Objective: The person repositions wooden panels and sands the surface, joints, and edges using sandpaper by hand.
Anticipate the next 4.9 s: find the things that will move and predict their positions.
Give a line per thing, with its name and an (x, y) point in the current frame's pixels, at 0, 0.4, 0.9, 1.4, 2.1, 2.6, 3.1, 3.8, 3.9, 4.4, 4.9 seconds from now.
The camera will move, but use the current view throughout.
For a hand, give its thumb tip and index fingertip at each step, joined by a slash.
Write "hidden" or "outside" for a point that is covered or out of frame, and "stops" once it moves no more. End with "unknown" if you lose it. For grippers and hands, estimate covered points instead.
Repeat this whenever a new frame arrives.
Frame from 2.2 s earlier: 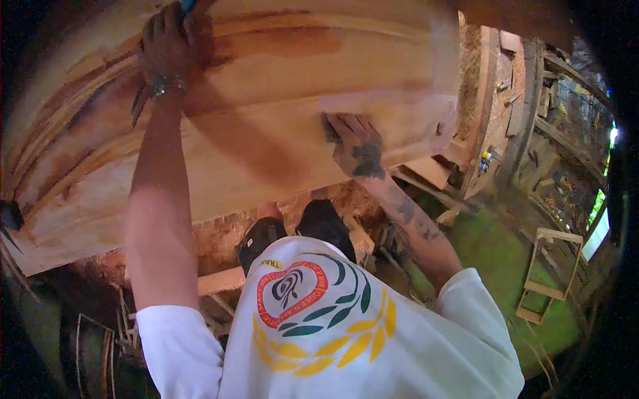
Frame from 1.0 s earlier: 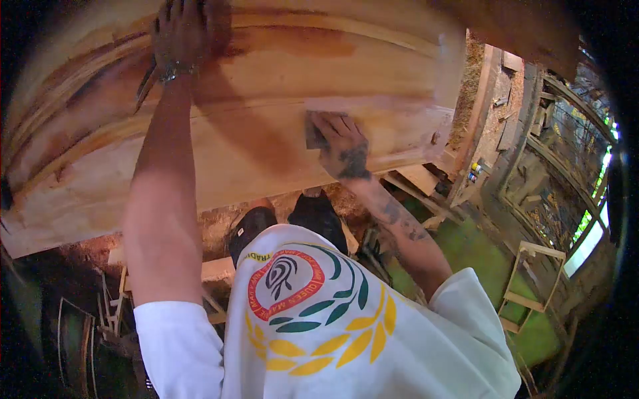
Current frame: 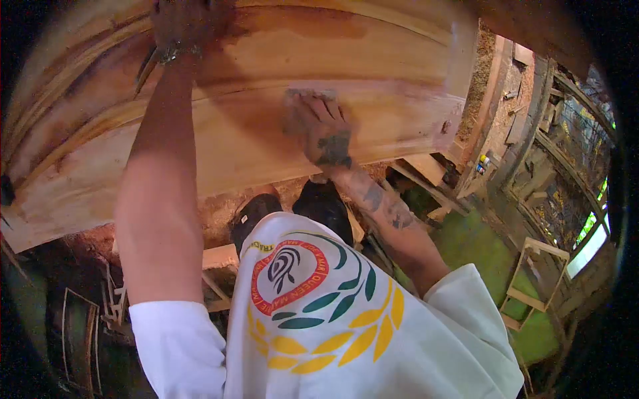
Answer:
folded gray sandpaper: (302, 106) (349, 86) (297, 90) (419, 97) (402, 89) (363, 81) (295, 88) (342, 91) (338, 93) (342, 103) (329, 90)
right hand: (305, 127)/(297, 98) (347, 98)/(348, 81) (299, 113)/(298, 101) (409, 98)/(410, 92) (394, 87)/(399, 92) (349, 87)/(356, 85) (291, 122)/(291, 103) (336, 108)/(334, 85) (332, 111)/(331, 87) (350, 112)/(346, 92) (319, 108)/(320, 90)

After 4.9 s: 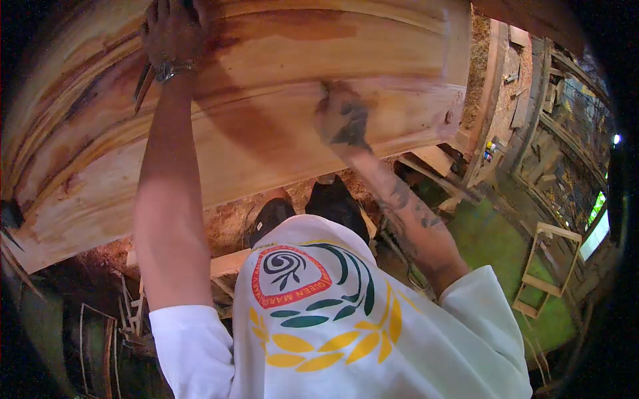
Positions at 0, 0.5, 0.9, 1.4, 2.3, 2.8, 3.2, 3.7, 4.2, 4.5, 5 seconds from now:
folded gray sandpaper: (329, 91) (321, 126) (422, 150) (463, 143) (450, 122) (367, 100) (322, 93) (288, 99) (289, 106) (280, 91) (257, 104)
left hand: outside outside (206, 4)/outside (113, 42)/(92, 28) (156, 137)/(133, 146) (165, 135)/(135, 143) (243, 150)/(243, 116) (90, 203)/(69, 203) (177, 82)/(160, 51) (179, 73)/(168, 43) (180, 75)/(167, 45)
right hand: (321, 109)/(320, 91) (325, 140)/(314, 121) (422, 155)/(423, 145) (463, 150)/(465, 141) (447, 130)/(451, 118) (377, 115)/(368, 86) (324, 116)/(315, 82) (289, 121)/(279, 95) (292, 130)/(283, 101) (296, 107)/(278, 81) (264, 119)/(251, 95)

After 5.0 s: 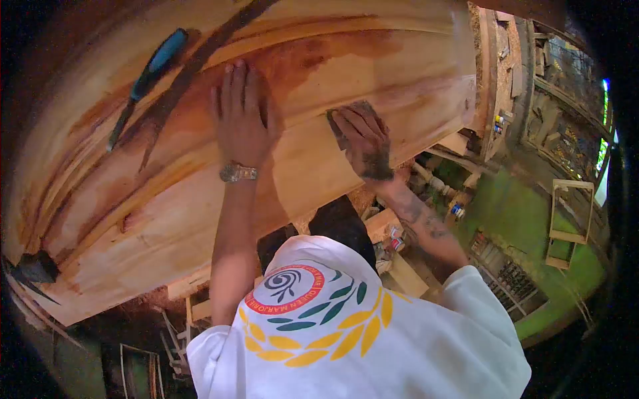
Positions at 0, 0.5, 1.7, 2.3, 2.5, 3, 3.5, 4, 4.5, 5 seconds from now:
folded gray sandpaper: (343, 121) (355, 111) (334, 126) (345, 112) (317, 122) (298, 140) (321, 122) (276, 149) (276, 164) (270, 153)
left hand: (269, 98)/(252, 68) (264, 99)/(248, 70) (264, 95)/(248, 69) (266, 98)/(247, 70) (268, 99)/(250, 69) (259, 102)/(252, 77) (145, 207)/(126, 198) (108, 230)/(94, 232) (108, 226)/(96, 228) (108, 234)/(93, 237)
right hand: (350, 134)/(339, 114) (363, 125)/(348, 105) (346, 138)/(332, 115) (348, 132)/(336, 109) (328, 139)/(319, 116) (311, 158)/(292, 135) (332, 137)/(315, 116) (295, 163)/(271, 141) (297, 168)/(273, 152) (270, 152)/(258, 142)

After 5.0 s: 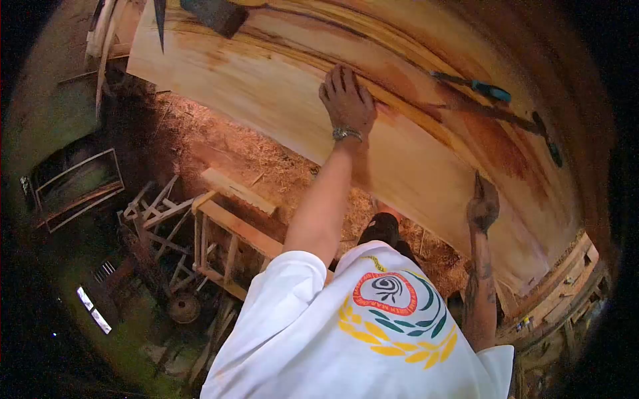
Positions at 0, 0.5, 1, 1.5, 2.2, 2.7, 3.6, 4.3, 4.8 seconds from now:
folded gray sandpaper: (478, 186) (488, 195) (480, 193) (493, 189) (488, 197) (494, 208) (461, 177) (476, 175) (471, 182)
right hand: (480, 186)/(479, 174) (488, 206)/(493, 192) (474, 200)/(483, 187) (493, 195)/(495, 182) (487, 203)/(491, 194) (493, 211)/(496, 203) (460, 186)/(470, 169) (477, 183)/(480, 169) (470, 193)/(476, 175)

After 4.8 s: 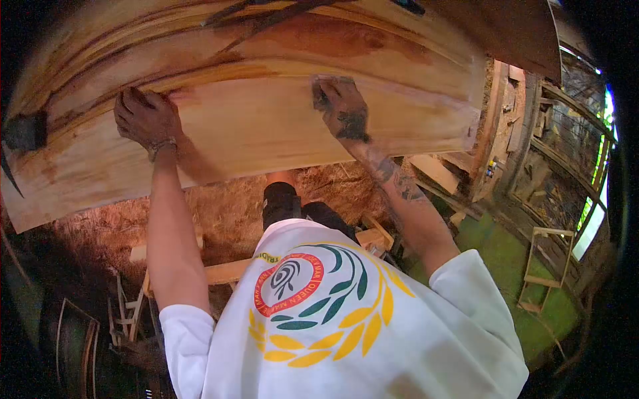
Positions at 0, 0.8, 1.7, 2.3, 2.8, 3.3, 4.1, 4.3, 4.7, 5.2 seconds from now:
folded gray sandpaper: (323, 91) (314, 101) (387, 175) (393, 166) (382, 161) (364, 169) (404, 167) (399, 167) (396, 162) (379, 152)
right hand: (332, 102)/(323, 80) (315, 115)/(307, 104) (388, 174)/(390, 188) (388, 161)/(388, 162) (377, 160)/(382, 164) (367, 168)/(369, 176) (386, 172)/(388, 172) (399, 170)/(404, 163) (389, 167)/(400, 161) (378, 157)/(384, 144)

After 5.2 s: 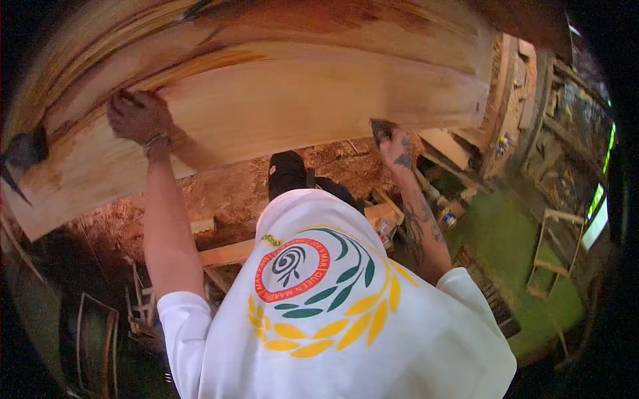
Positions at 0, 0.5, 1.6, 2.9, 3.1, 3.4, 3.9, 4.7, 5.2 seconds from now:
folded gray sandpaper: (380, 130) (300, 57) (303, 68) (275, 71) (275, 83) (290, 58) (264, 71) (255, 85) (252, 88)
right hand: (379, 135)/(385, 121) (311, 62)/(298, 51) (317, 74)/(297, 63) (287, 81)/(271, 60) (285, 89)/(269, 68) (298, 72)/(285, 57) (275, 79)/(258, 59) (264, 88)/(251, 79) (263, 96)/(248, 77)

